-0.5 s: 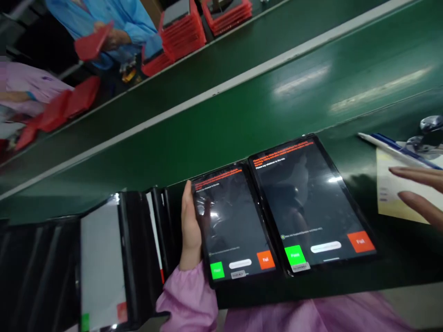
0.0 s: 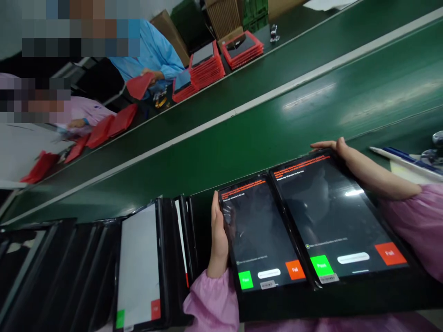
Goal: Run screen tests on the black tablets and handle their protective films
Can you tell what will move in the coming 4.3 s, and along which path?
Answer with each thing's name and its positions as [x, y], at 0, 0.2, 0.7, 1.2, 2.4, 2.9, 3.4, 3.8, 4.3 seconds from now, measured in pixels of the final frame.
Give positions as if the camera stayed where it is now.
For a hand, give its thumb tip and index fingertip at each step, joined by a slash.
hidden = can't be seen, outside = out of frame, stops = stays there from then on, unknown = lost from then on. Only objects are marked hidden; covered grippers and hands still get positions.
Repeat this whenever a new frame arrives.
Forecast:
small black tablet: [259, 235] [268, 240] [271, 242] [268, 240] [271, 248] [271, 248] [271, 248] [271, 248] [272, 243]
large black tablet: [335, 217] [348, 227] [356, 230] [355, 228] [362, 242] [362, 242] [362, 242] [362, 242] [362, 232]
left hand: [215, 207]/[215, 189] [223, 209]/[221, 193] [228, 191]/[232, 184] [219, 195]/[224, 187] [247, 206]/[244, 195] [245, 209]/[244, 198] [242, 210]/[244, 200] [229, 221]/[220, 209] [234, 196]/[226, 184]
right hand: [326, 134]/[308, 148] [338, 135]/[321, 153] [363, 137]/[337, 158] [371, 126]/[340, 151] [304, 189]/[298, 174] [308, 190]/[302, 183] [308, 190]/[301, 186] [365, 163]/[357, 144] [356, 169]/[344, 149]

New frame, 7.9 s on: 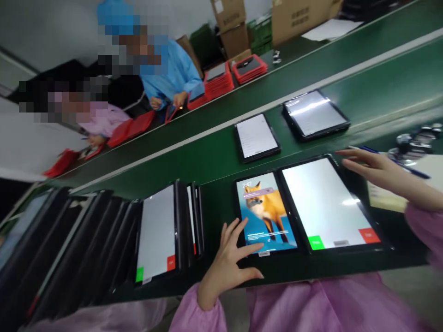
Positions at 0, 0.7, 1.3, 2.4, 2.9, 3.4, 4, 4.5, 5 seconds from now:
clear protective film: [328, 204] [320, 206] [324, 245] [323, 194] [292, 141] [298, 146] [314, 167] [325, 204] hidden
clear protective film: hidden hidden [272, 205] [272, 205] [272, 205] [272, 214] [267, 239] [248, 275] [245, 245]
left hand: [257, 272]/[259, 245] [297, 223]/[291, 205] [299, 246]/[311, 247] [287, 161]/[291, 153] [261, 169]/[259, 171] [265, 174]/[265, 171] [277, 264]/[278, 272] [244, 322]/[258, 328] [215, 260]/[223, 271]
right hand: [334, 158]/[330, 156] [344, 206]/[338, 212] [403, 296]/[371, 302] [377, 225]/[357, 236] [329, 128]/[328, 131] [343, 135]/[345, 140] [361, 175]/[366, 174] [340, 247]/[319, 255] unknown

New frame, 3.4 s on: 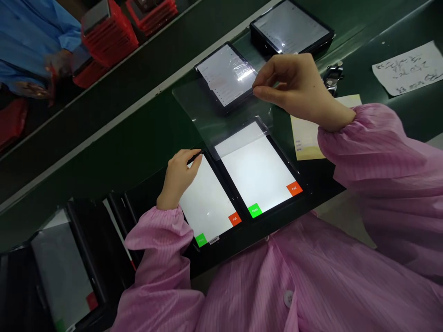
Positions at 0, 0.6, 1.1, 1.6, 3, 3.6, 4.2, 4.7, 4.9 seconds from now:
small black tablet: [207, 200] [207, 200] [207, 200] [207, 200] [196, 198] [209, 197] [204, 198] stops
clear protective film: [220, 113] [244, 135] [258, 173] hidden [259, 170] stops
clear protective film: [207, 200] [202, 230] [204, 264] [194, 242] [206, 204] [159, 154] [161, 150] [168, 156] [172, 159]
left hand: [198, 156]/[202, 152] [210, 255]/[213, 261] [194, 314]/[201, 319] [138, 281]/[154, 286] [163, 195]/[156, 177] [216, 243]/[177, 231] [212, 243]/[182, 231] [209, 256]/[189, 243] [209, 254]/[195, 242]
right hand: [250, 88]/[256, 94] [273, 136]/[282, 133] [270, 212]/[260, 221] unknown

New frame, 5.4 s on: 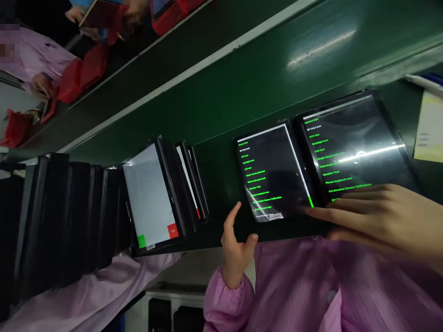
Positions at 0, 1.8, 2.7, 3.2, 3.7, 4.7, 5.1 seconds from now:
left hand: [255, 233]/[236, 205] [308, 207]/[306, 217] [300, 215]/[301, 212] [258, 218]/[258, 210] [247, 211]/[248, 201] [249, 148]/[249, 142] [250, 148]/[250, 143]

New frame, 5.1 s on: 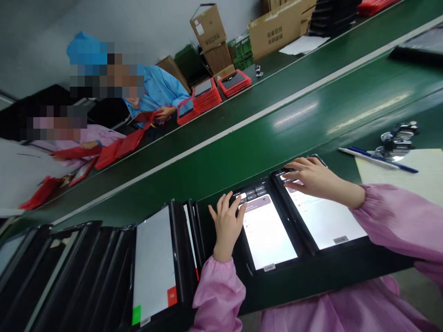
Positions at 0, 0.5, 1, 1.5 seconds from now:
left hand: [243, 203]/[243, 198] [221, 210]/[223, 202] [230, 191]/[225, 187] [245, 198]/[228, 186]
right hand: [283, 182]/[281, 180] [313, 169]/[311, 149] [317, 159]/[311, 149] [316, 169]/[311, 149]

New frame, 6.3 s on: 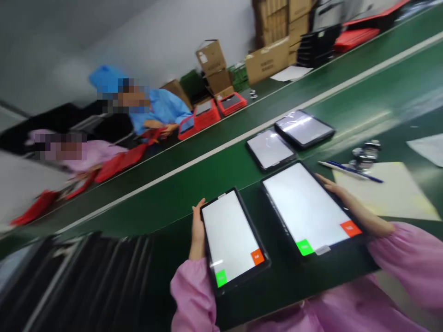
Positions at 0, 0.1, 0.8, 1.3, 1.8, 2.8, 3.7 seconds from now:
small black tablet: [232, 238] [231, 240] [240, 238] [245, 235] [254, 226] stops
clear protective film: hidden hidden [308, 212] [307, 210] [318, 242] [324, 283] [290, 216]
left hand: [193, 203]/[204, 200] [202, 199]/[210, 197] [211, 196]/[216, 196] [214, 190]/[220, 194] [340, 275]/[350, 281] [296, 288]/[302, 286] [267, 182]/[269, 174]
right hand: [320, 183]/[307, 174] [330, 181]/[323, 168] [356, 164]/[358, 154] [292, 163]/[292, 168] [342, 205]/[340, 214] [322, 170]/[316, 176] [318, 206]/[320, 213]

